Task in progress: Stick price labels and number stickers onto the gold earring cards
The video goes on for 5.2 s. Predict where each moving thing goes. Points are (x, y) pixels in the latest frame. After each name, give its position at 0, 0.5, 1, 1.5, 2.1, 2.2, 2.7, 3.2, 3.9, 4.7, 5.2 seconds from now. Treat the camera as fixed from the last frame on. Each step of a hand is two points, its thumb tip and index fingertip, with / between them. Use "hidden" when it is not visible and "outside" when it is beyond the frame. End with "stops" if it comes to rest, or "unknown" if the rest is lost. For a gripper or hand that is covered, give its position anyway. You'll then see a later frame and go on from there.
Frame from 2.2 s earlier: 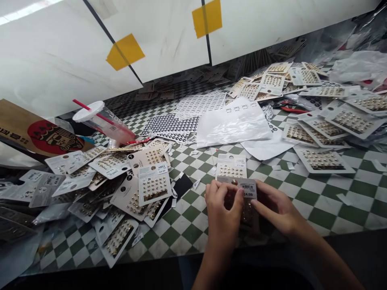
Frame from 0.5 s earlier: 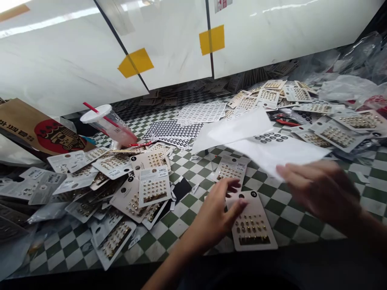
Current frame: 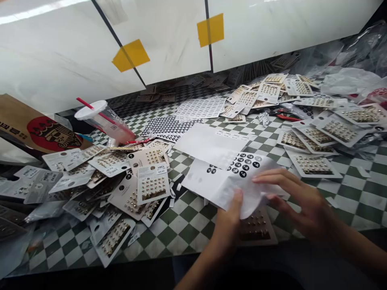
gold earring card: (256, 226) (256, 226) (256, 226) (251, 218) (253, 218) (252, 218) (250, 217) (245, 221) (241, 228) (238, 226) (57, 159)
sheet of black number stickers: (233, 179) (213, 195) (217, 191) (218, 153) stops
left hand: (239, 185)/(239, 176) (243, 191)/(238, 180) (243, 193)/(240, 182) (246, 182)/(244, 178) (252, 191)/(250, 195) (250, 192)/(249, 197) (246, 195)/(245, 200) (238, 193)/(239, 200) (237, 194)/(236, 203) (224, 206)/(224, 211) (65, 162)/(59, 173)
right hand: (268, 194)/(256, 186) (254, 181)/(249, 184) (254, 180)/(254, 183) (268, 190)/(265, 192) (263, 207)/(254, 200) (262, 209)/(252, 202) (259, 205)/(250, 196) (243, 198)/(242, 193) (240, 206)/(231, 199) (235, 199)/(235, 211) unknown

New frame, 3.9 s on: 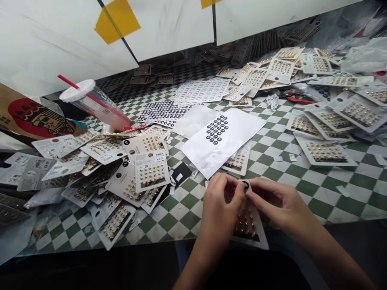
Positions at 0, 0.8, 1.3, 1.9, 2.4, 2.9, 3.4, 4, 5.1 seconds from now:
gold earring card: (248, 219) (245, 216) (45, 144) (69, 143) stops
gold earring card: (361, 113) (361, 113) (361, 113) (379, 107) outside (276, 210) (254, 211) (258, 220) (258, 220)
sheet of black number stickers: (221, 139) (221, 139) (221, 139) (221, 139) (221, 139) (221, 139) (216, 135) (221, 98) (274, 96)
white price label sheet: (193, 121) (193, 121) (193, 121) (193, 121) (193, 121) (193, 121) (193, 121) (210, 129) (228, 170)
left hand: (241, 183)/(240, 191) (227, 194)/(227, 199) (49, 148)/(43, 159) (87, 150)/(98, 160) (146, 156)/(150, 161) (243, 173)/(235, 161) (226, 169)/(229, 163) (211, 136)/(217, 132) (258, 133)/(257, 128)
right hand: (245, 195)/(235, 187) (241, 187)/(239, 201) unknown

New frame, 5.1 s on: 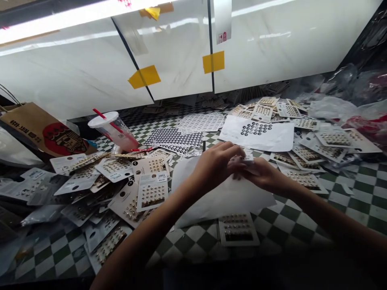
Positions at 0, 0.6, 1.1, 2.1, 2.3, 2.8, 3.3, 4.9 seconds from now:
gold earring card: (238, 228) (238, 228) (238, 228) (238, 228) (227, 219) (228, 218) (234, 217) (240, 246)
white price label sheet: (221, 192) (224, 199) (232, 161) (218, 157) stops
small price label: hidden (233, 164) (218, 156) (229, 210) (233, 213) (235, 211) (239, 210) hidden
left hand: (244, 163)/(242, 159) (243, 170)/(240, 168) (217, 156)/(213, 162) (225, 211)/(223, 216) (228, 213)/(227, 216) (231, 209)/(220, 195) (224, 203)/(222, 201) (243, 194)/(246, 186)
right hand: (237, 171)/(234, 178) (238, 176)/(236, 187) (241, 153)/(243, 151) (247, 200)/(252, 187) (240, 206)/(242, 188) (234, 218)/(228, 213) (243, 201)/(245, 217) unknown

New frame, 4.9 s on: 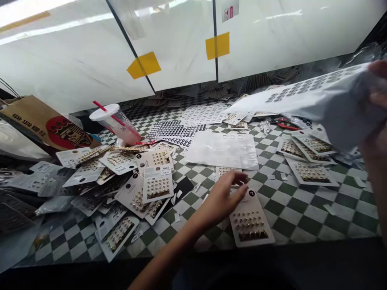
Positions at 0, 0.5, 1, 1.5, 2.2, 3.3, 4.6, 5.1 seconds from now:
gold earring card: (250, 219) (250, 219) (250, 219) (250, 219) (253, 220) (250, 220) (113, 163) (113, 163)
sheet of black number stickers: hidden (243, 183) (223, 193) (236, 200) (234, 154) stops
left hand: (249, 187)/(252, 178) (227, 194)/(222, 182) (235, 200)/(234, 191) (238, 204)/(232, 192) (243, 198)/(241, 188) (245, 197)/(243, 194) (135, 177)/(145, 182) (180, 175)/(185, 181)

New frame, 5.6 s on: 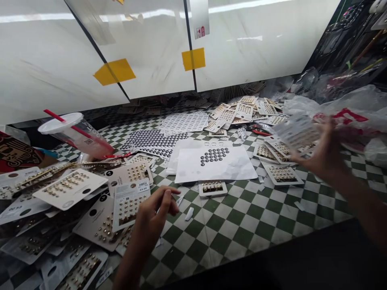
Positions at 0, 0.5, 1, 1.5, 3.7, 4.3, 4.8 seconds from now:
gold earring card: (299, 134) (265, 102) (269, 106) (269, 106) hidden hidden hidden
gold earring card: hidden (301, 144) (294, 140) (283, 137) (228, 218) stops
white price label sheet: (192, 145) (192, 145) (192, 145) (192, 145) (192, 145) (192, 145) (203, 141)
left hand: (176, 190)/(182, 192) (204, 183)/(204, 177) (214, 195)/(217, 185) (218, 196)/(222, 188) (217, 159)/(218, 163) (116, 106)/(120, 114) (215, 145)/(216, 143)
right hand: (284, 157)/(321, 118) (261, 117)/(275, 88) (290, 151)/(292, 136) (273, 165)/(259, 134) unknown

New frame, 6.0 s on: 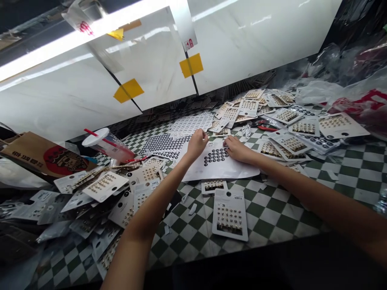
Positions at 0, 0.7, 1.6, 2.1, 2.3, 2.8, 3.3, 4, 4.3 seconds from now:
gold earring card: (230, 214) (230, 214) (231, 217) (229, 217) (207, 186) (206, 186) (205, 188) (203, 180) (203, 194)
white price label sheet: (209, 142) (194, 148) stops
small price label: (210, 135) (204, 181) (203, 186) (218, 187) (207, 179) (209, 180) (208, 182) hidden hidden
left hand: (206, 136)/(207, 139) (201, 187)/(201, 188) (201, 186)/(200, 191) (213, 187)/(212, 192) (200, 180)/(201, 185) (205, 180)/(205, 183) (205, 181)/(205, 185) (200, 180)/(190, 174) (200, 184)/(202, 191)
right hand: (223, 148)/(222, 148) (203, 191)/(208, 189) (234, 189)/(234, 188) (229, 201)/(239, 199) (208, 180)/(211, 179) (204, 188)/(201, 187) (206, 191)/(205, 189) (203, 173)/(213, 180) (205, 185)/(213, 190)

